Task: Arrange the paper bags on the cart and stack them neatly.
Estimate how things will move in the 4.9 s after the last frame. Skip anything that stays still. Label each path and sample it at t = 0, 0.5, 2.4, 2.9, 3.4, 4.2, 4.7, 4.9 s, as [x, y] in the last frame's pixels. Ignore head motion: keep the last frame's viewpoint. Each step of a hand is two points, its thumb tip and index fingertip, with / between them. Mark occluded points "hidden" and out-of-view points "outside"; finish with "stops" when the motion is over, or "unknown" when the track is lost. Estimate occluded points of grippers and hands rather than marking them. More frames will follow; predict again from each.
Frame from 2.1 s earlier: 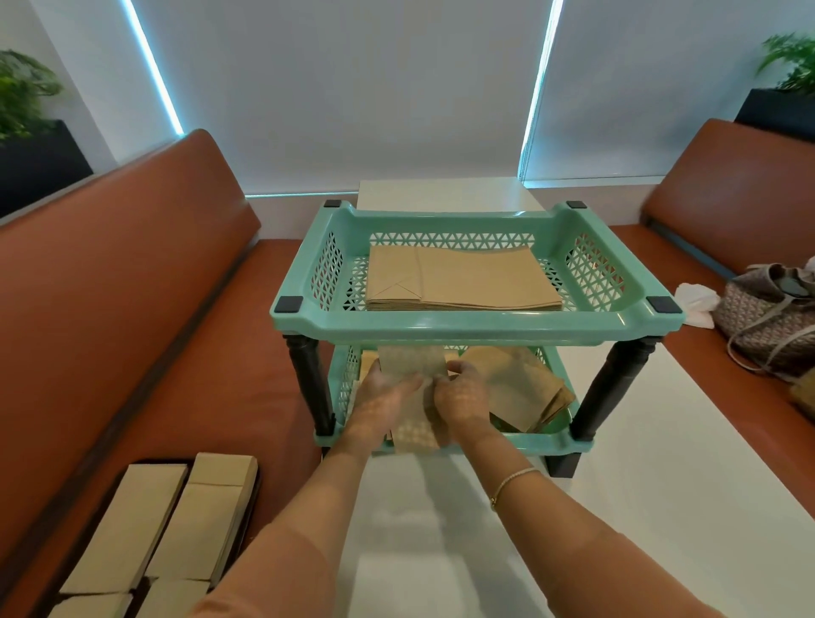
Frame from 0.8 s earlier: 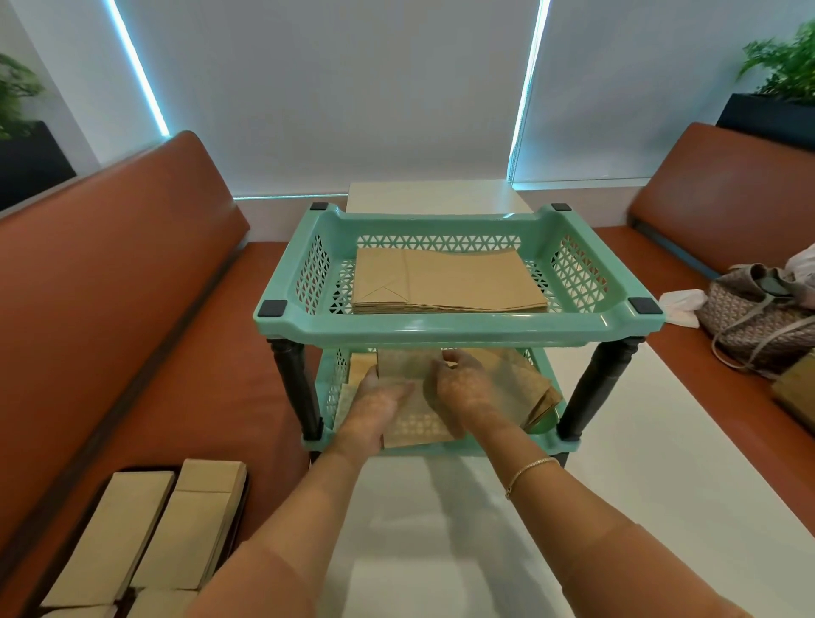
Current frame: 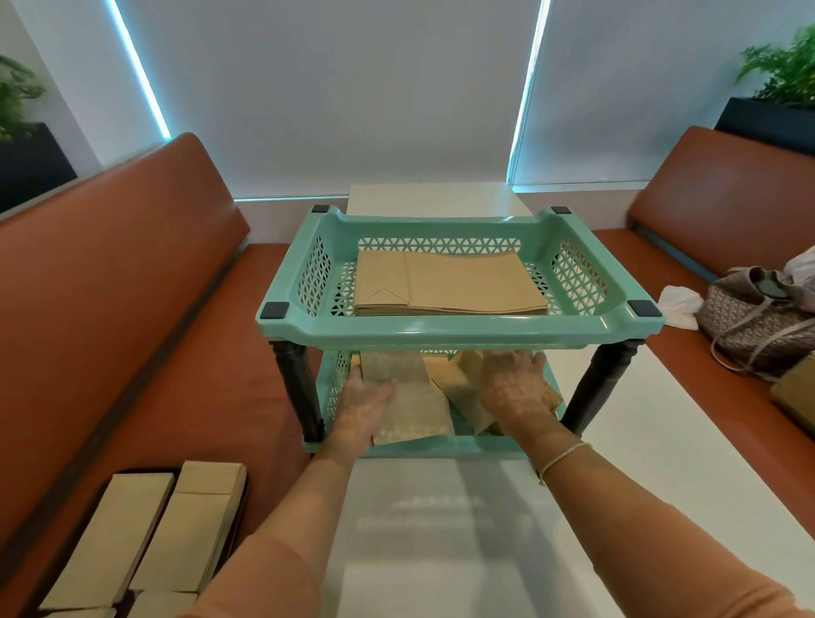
loose brown paper bags: [490, 386] [482, 387] [515, 388] [515, 388] [496, 387] [519, 387] stops
left hand: [398, 378]/[378, 363] [393, 374]/[377, 363] [396, 372]/[379, 361] [401, 372]/[377, 364] [402, 377]/[385, 369] [395, 365]/[381, 359] [374, 329]/[382, 329] unknown
right hand: [493, 376]/[490, 362] [483, 352]/[486, 352] [463, 367]/[463, 361] [441, 397]/[438, 388] [487, 391]/[493, 358] [453, 378]/[451, 376] [433, 380]/[430, 362] [433, 369]/[432, 369]

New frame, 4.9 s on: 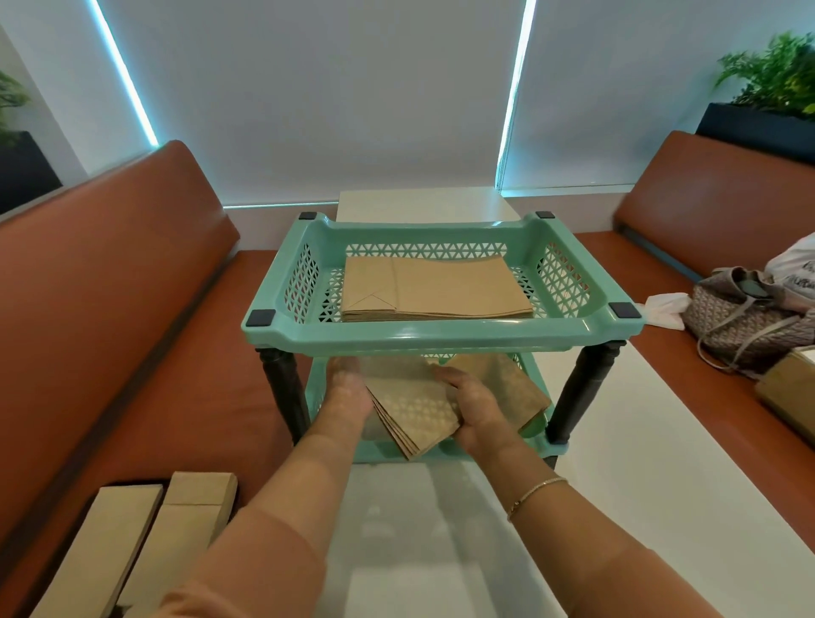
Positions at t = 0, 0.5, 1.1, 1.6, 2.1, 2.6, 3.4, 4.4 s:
loose brown paper bags: [508, 389] [508, 389] [508, 389] [489, 388] [485, 387] [475, 388] [507, 389] [468, 387]
right hand: [422, 373]/[422, 374] [418, 386]/[415, 369] [428, 377]/[425, 382] [475, 406]/[492, 360] [493, 380]/[498, 359] [481, 366]/[475, 372] [442, 370]/[454, 372] [481, 353]/[473, 369]

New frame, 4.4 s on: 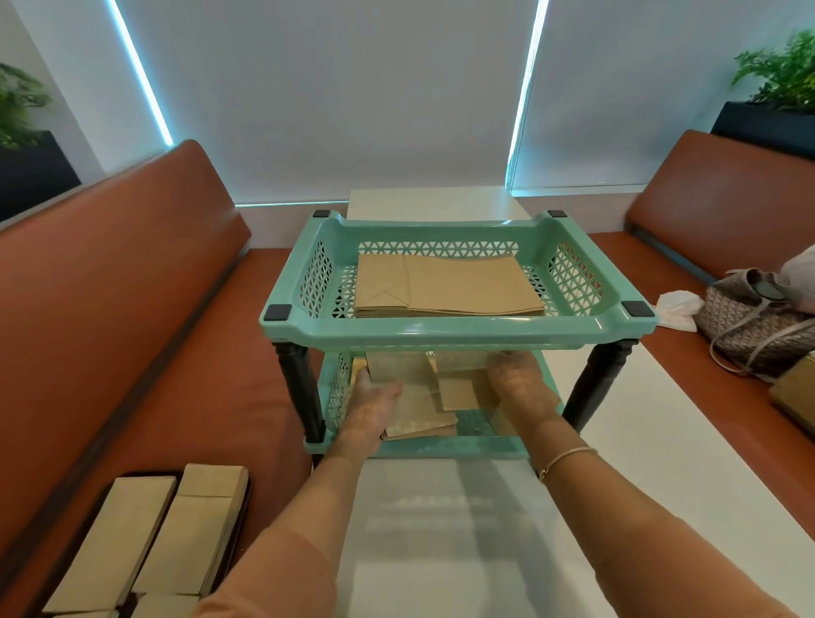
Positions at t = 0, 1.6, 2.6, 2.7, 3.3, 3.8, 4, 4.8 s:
loose brown paper bags: [478, 385] [521, 389] [519, 390] [519, 390] [519, 390] [492, 383] [492, 384] [465, 387]
left hand: [403, 383]/[374, 365] [412, 382]/[390, 370] [407, 374]/[381, 364] [399, 368]/[378, 358] [410, 380]/[393, 366] [406, 380]/[385, 362] [403, 380]/[381, 362] [403, 359]/[380, 355]
right hand: [491, 351]/[482, 367] [454, 373]/[470, 361] unknown

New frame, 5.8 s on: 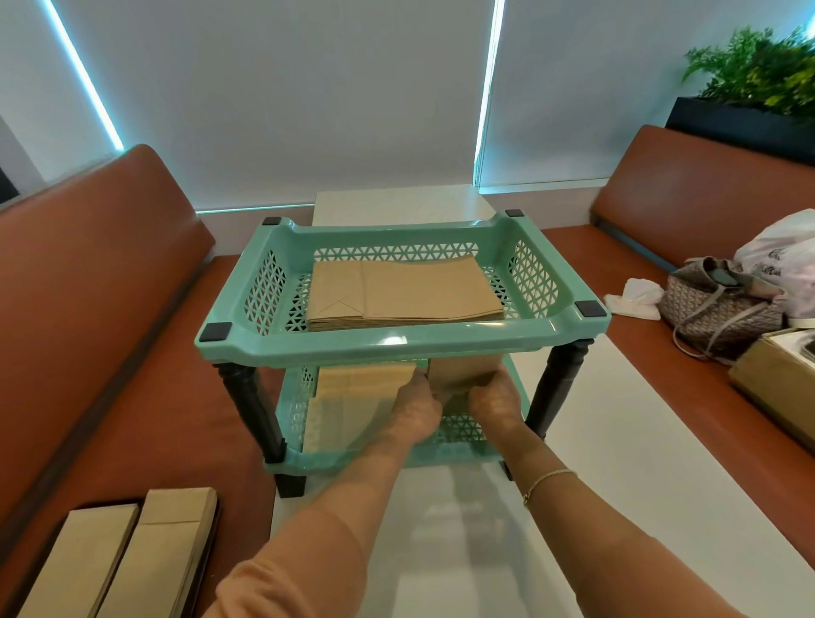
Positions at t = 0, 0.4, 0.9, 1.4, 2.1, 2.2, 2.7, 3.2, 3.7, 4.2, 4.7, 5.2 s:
stack of small brown paper bags: [458, 381] [457, 383] [458, 395] [453, 400] [435, 419] stops
bundle of flat brown paper bags: [346, 408] [346, 408] [346, 408] [346, 408] [348, 400] [348, 401] [361, 389] [435, 389] [439, 389] [447, 389] [425, 390] [400, 404]
small pile of brown paper bags: [387, 398] [387, 398] [387, 398] [387, 398] [387, 398] [387, 398] [387, 398] [387, 398] [371, 387] [365, 395] [364, 425] hidden
left hand: [436, 395]/[431, 371] [432, 397]/[417, 378] [422, 401]/[416, 400] [437, 423]/[426, 417] [369, 448]/[363, 396] [368, 445]/[365, 390] [303, 336]/[324, 321] [364, 404]/[355, 386] [360, 377]/[363, 372] [337, 359]/[349, 373] [367, 376]/[371, 386] [366, 359]/[374, 373]
right hand: [481, 391]/[478, 366] [476, 395]/[477, 378] [482, 385]/[493, 373] [481, 409]/[478, 389] [455, 396]/[456, 369] [454, 397]/[453, 374] [403, 365]/[437, 358] [461, 375]/[455, 364] [461, 376]/[458, 363] [480, 372]/[474, 367] [451, 364]/[451, 365] [411, 389]/[424, 374]

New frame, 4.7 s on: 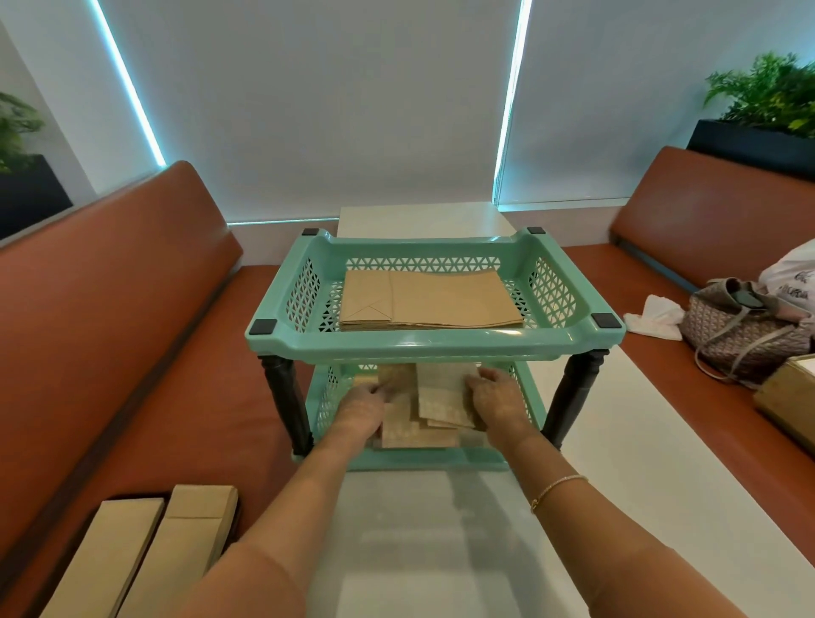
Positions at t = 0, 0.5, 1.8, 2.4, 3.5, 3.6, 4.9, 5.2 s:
bundle of flat brown paper bags: [446, 395] [422, 408] [353, 400] [353, 400] [419, 404] [420, 403] [418, 413] [421, 414]
small pile of brown paper bags: [401, 410] hidden [389, 393] [379, 392] [425, 384] [423, 386] hidden hidden
left hand: [389, 381]/[393, 391] [390, 365]/[396, 379] [342, 385]/[321, 374] [338, 383]/[313, 377] [391, 374]/[388, 374] [391, 370]/[389, 371] [384, 356]/[391, 364] [379, 368]/[370, 364]
right hand: [470, 373]/[470, 373] [432, 395]/[444, 382] [393, 418]/[421, 403] [380, 428]/[404, 418] [452, 370]/[455, 371] [449, 372]/[449, 373] [428, 414]/[418, 393] [439, 419]/[427, 387]

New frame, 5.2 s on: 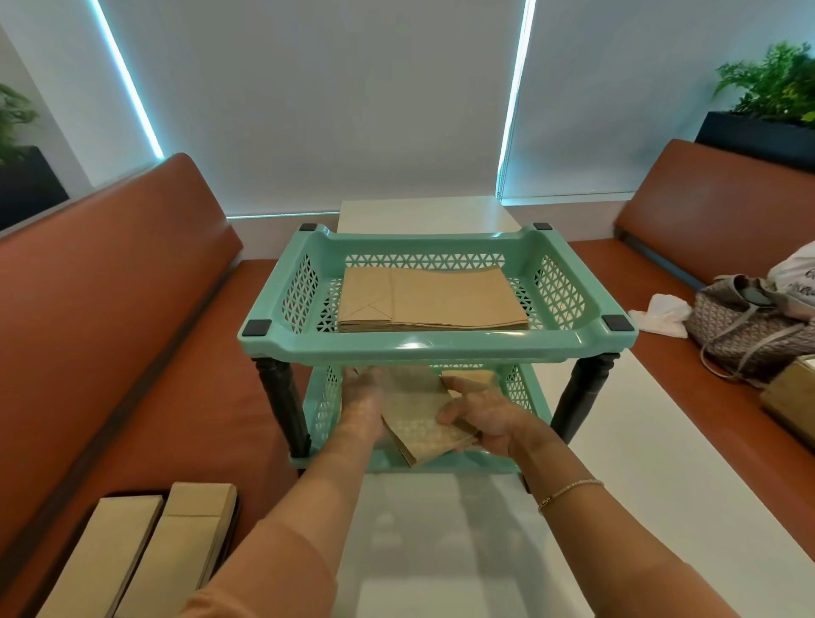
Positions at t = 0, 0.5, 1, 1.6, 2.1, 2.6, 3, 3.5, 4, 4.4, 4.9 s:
stack of small brown paper bags: [471, 386] [471, 386] [471, 386] [471, 386] [471, 386] [471, 386] [471, 386] [471, 386] [471, 386] [471, 386] [470, 406]
bundle of flat brown paper bags: [422, 415] [446, 399] [440, 396] [414, 406] [404, 408] [408, 403] [406, 406] [402, 402] [388, 407] stops
left hand: [379, 367]/[370, 363] [396, 426]/[345, 395] [400, 376]/[385, 369] [383, 352]/[392, 362] [346, 369]/[364, 368] [414, 416]/[377, 377] [404, 426]/[381, 400] [377, 410]/[380, 394] [369, 423]/[361, 415] [362, 420]/[355, 415] [449, 409]/[443, 412]
right hand: [440, 421]/[427, 387] [460, 403]/[466, 372] [451, 394]/[451, 372] [431, 404]/[418, 382] [437, 404]/[421, 396] [442, 406]/[435, 388] [437, 422]/[432, 431] [428, 409]/[424, 405] [414, 415]/[416, 412] [411, 420]/[410, 419] [480, 417]/[485, 400]

